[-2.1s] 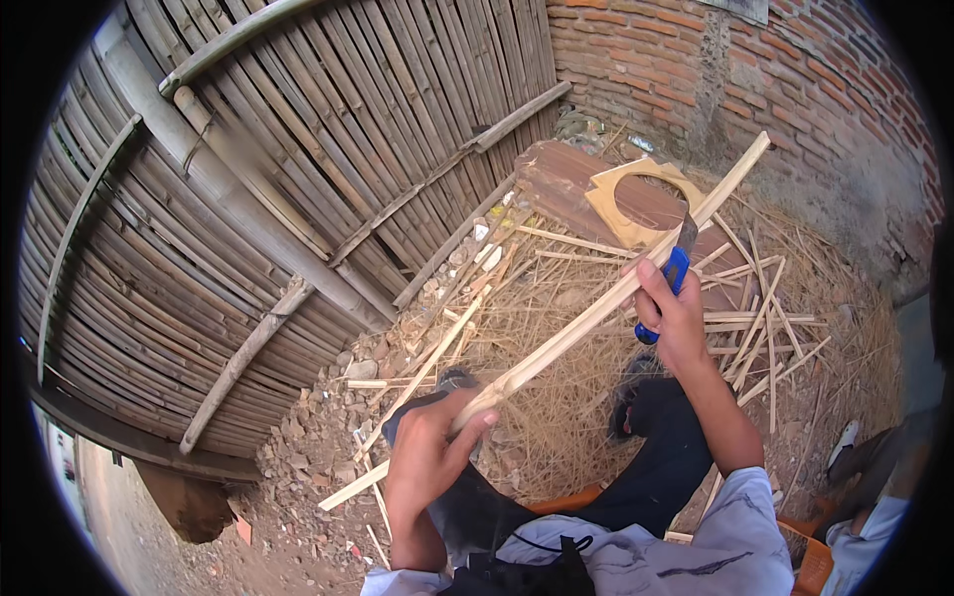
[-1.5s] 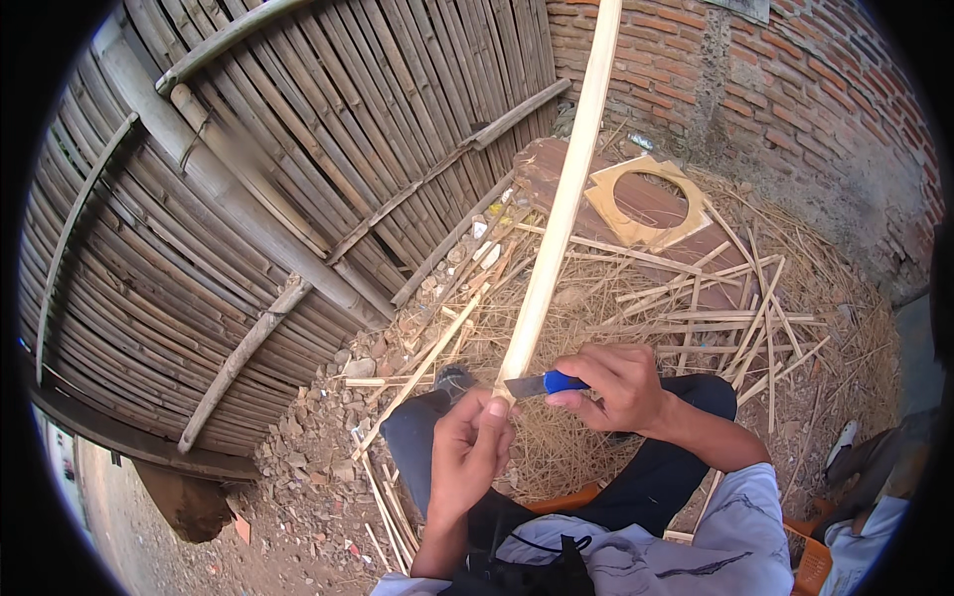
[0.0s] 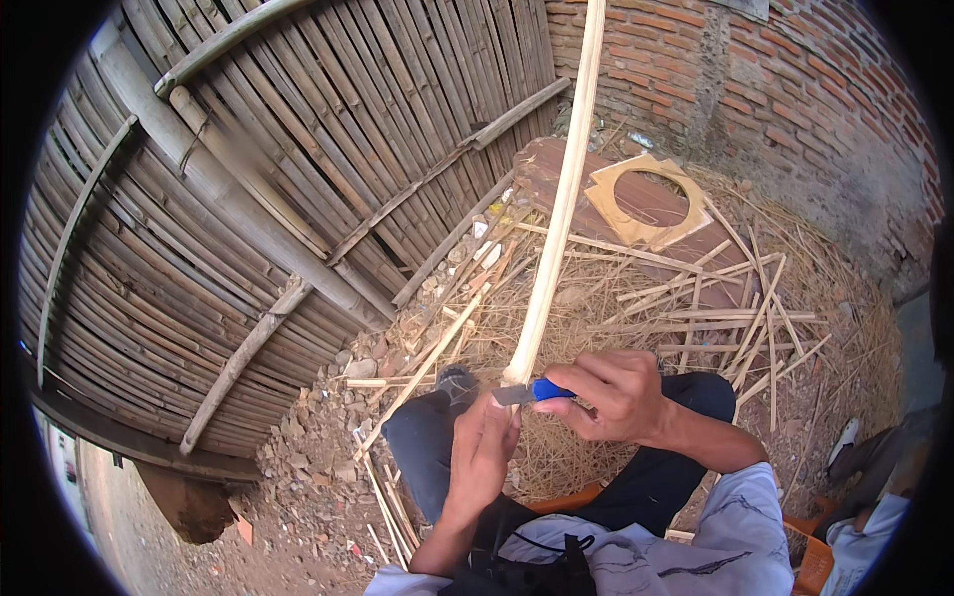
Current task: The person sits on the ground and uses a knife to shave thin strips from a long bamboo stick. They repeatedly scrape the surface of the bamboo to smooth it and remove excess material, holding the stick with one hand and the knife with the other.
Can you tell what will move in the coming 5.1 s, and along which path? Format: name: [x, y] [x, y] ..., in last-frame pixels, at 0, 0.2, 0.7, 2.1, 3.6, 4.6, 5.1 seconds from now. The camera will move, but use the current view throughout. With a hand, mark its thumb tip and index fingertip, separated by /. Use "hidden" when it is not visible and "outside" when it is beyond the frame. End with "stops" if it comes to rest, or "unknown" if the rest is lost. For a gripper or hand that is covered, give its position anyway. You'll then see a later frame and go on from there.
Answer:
long split bamboo stick: [556, 238] [593, 264] [564, 245] [562, 236] [561, 240] [532, 252] [552, 235]
blue-handled knife: [544, 390] [669, 243] [546, 392] [544, 389] [536, 391] [563, 351] [533, 386]
left hand: [496, 394]/[522, 417] [503, 423]/[519, 456] [503, 400]/[514, 436] [501, 396]/[520, 413] [495, 398]/[511, 429] [479, 408]/[492, 431] [496, 400]/[508, 417]
right hand: [542, 403]/[550, 375] [645, 256]/[659, 247] [539, 410]/[550, 381] [539, 404]/[549, 378] [531, 409]/[542, 383] [552, 366]/[564, 345] [529, 404]/[538, 379]

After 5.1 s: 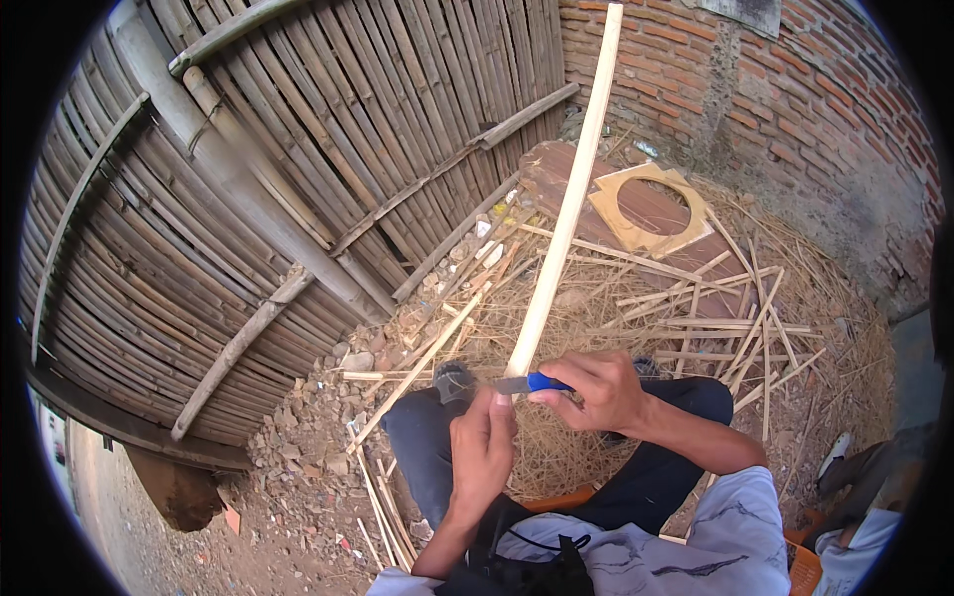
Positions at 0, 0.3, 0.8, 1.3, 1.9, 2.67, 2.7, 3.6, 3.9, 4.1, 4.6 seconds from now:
long split bamboo stick: [563, 234] [562, 240] [556, 262] [561, 242] [579, 296] [566, 243] [566, 243] [532, 259] [555, 253] [553, 240] [562, 242]
blue-handled knife: [538, 381] [544, 369] [596, 318] [535, 388] [663, 241] [546, 372] [546, 372] [607, 296] [583, 331] [551, 375] [542, 378]
left hand: [501, 393]/[511, 411] [496, 396]/[508, 422] [482, 419]/[491, 450] [494, 400]/[507, 437] [486, 439]/[490, 471] [500, 401]/[510, 429] [500, 402]/[509, 429] [491, 415]/[480, 428] [507, 406]/[495, 418] [511, 406]/[504, 414] [519, 403]/[529, 417]
right hand: [533, 398]/[544, 374] [541, 385]/[550, 362] [583, 332]/[596, 313] [533, 405]/[540, 380] [653, 244]/[658, 243] [540, 389]/[550, 367] [540, 388]/[550, 366] [588, 305]/[599, 291] [570, 348]/[576, 325] [545, 393]/[551, 366] [535, 394]/[547, 369]

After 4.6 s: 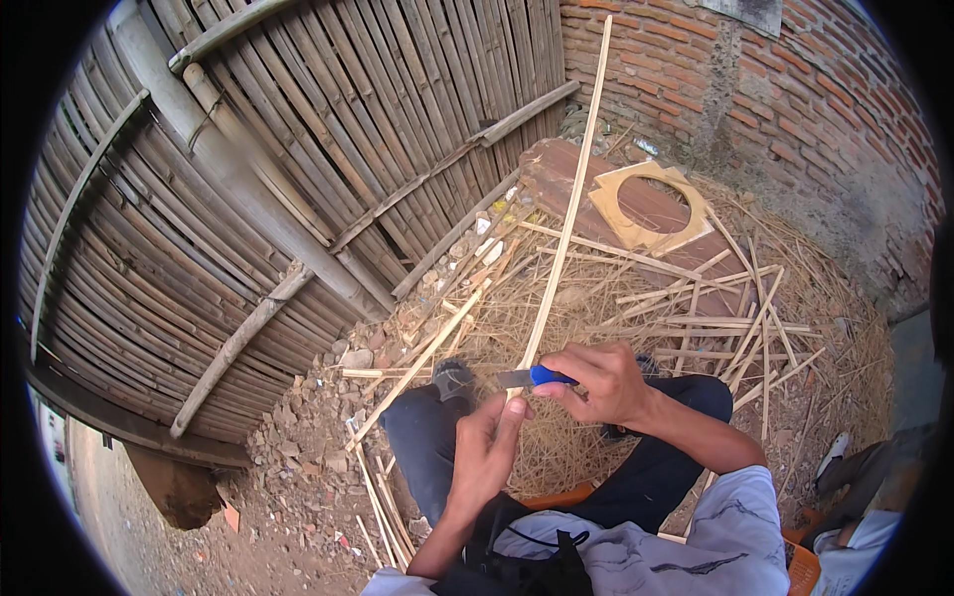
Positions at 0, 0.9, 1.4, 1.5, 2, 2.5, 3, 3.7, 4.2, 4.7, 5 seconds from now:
long split bamboo stick: [563, 238] [557, 247] [566, 243] [564, 248] [560, 285] [572, 248] [580, 252] [519, 282] [552, 259] [583, 246] [589, 248]
blue-handled knife: [543, 375] [556, 356] [545, 367] [550, 357] [663, 226] [542, 393] [550, 384] [656, 235] [566, 347] [556, 364] [554, 367]
left hand: [519, 400]/[529, 414] [507, 409]/[509, 418] [518, 403]/[513, 412] [516, 406]/[511, 416] [496, 440]/[485, 454] [513, 421]/[505, 431] [517, 424]/[508, 436] [467, 448]/[469, 456] [482, 405]/[509, 410] [503, 401]/[516, 426] [506, 404]/[518, 426]
right hand: [535, 391]/[547, 366] [551, 370]/[560, 347] [540, 384]/[554, 360] [545, 375]/[560, 352] [651, 223]/[657, 222] [534, 408]/[547, 382] [543, 401]/[554, 377] [640, 234]/[649, 228] [554, 365]/[562, 336] [550, 381]/[560, 357] [548, 384]/[559, 359]

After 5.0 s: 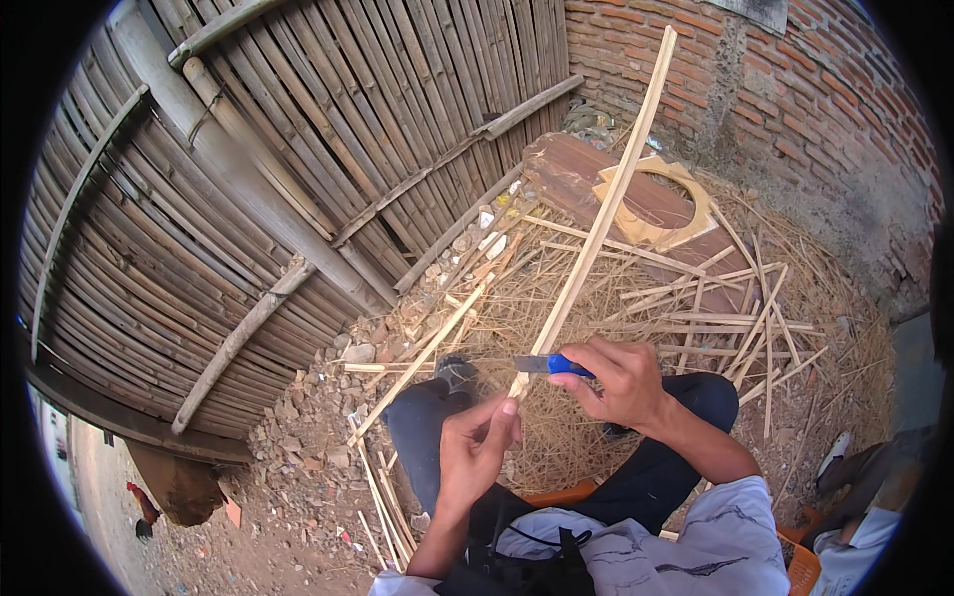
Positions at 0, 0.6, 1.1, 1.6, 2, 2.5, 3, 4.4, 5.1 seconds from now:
long split bamboo stick: [595, 243] [600, 244] [589, 269] [606, 255] [605, 269] [598, 259] [609, 252] [607, 251] [605, 245]
blue-handled knife: [559, 364] [566, 357] [635, 290] [556, 382] [627, 298] [554, 396] [563, 385] [553, 394] [551, 402]
left hand: [510, 401]/[522, 423] [509, 410]/[518, 435] [502, 423]/[516, 443] [515, 417]/[520, 397] [513, 434]/[514, 412] [518, 422]/[513, 403] [526, 423]/[520, 400] [517, 423]/[519, 404] [502, 426]/[518, 439]
right hand: [553, 380]/[565, 356] [561, 374]/[575, 349] [624, 298]/[637, 282] [548, 399]/[562, 373] [618, 307]/[631, 292] [548, 412]/[559, 390] [561, 390]/[574, 370] [548, 409]/[563, 383] [545, 421]/[555, 393]

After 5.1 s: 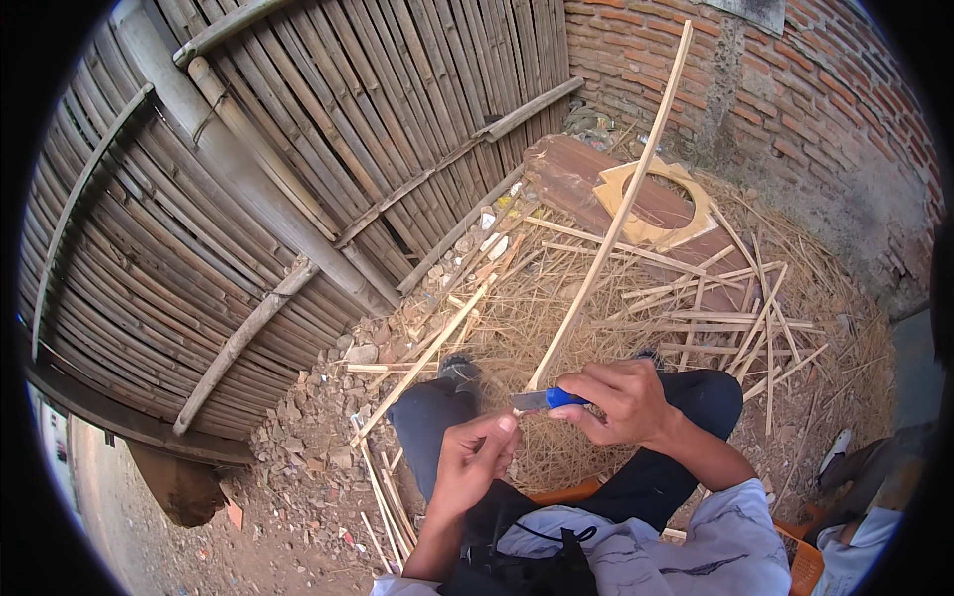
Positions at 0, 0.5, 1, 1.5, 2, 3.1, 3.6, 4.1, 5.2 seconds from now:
long split bamboo stick: [608, 243] [610, 257] [583, 259] [577, 251] [608, 267] [631, 286] [613, 250] [611, 245] [595, 235]
blue-handled knife: [558, 396] [558, 395] [636, 302] [619, 326] [622, 320] [621, 342] [557, 405] [558, 404] [554, 384]
left hand: [509, 421]/[525, 434] [514, 427]/[523, 417] [497, 422]/[523, 419] [501, 406]/[512, 382] [532, 412]/[530, 381] [553, 419]/[530, 389] [566, 428]/[524, 382] [564, 419]/[528, 385] [540, 392]/[518, 373]
right hand: [552, 415]/[561, 388] [556, 415]/[568, 385] [625, 314]/[636, 298] [600, 335]/[611, 306] [594, 337]/[589, 309] [606, 354]/[606, 321] [553, 424]/[566, 393] [546, 421]/[568, 391] [545, 400]/[567, 376]

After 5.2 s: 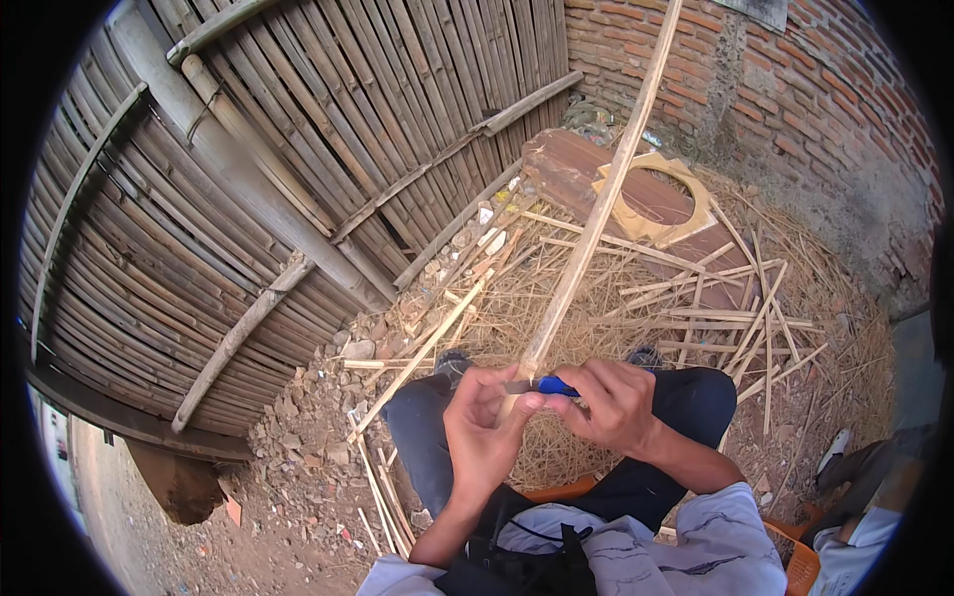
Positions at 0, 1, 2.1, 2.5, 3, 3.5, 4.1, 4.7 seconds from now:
long split bamboo stick: [592, 232] [598, 231] [534, 230] [589, 230] [585, 236] [578, 230] [622, 239] [595, 258]
blue-handled knife: [549, 384] [549, 381] [592, 351] [592, 352] [585, 356] [573, 363] [564, 381] [594, 347]
left hand: [534, 392]/[512, 373] [532, 385]/[508, 364] [518, 370]/[501, 358] [540, 383]/[526, 368] [530, 378]/[522, 366] [529, 386]/[528, 371] [540, 401]/[539, 388] [509, 412]/[534, 411]
right hand: [539, 400]/[562, 376] [538, 400]/[564, 375] [554, 370]/[555, 354] [553, 368]/[555, 359] [561, 367]/[562, 370] [563, 379]/[574, 352] [555, 396]/[570, 370] [588, 355]/[602, 337]

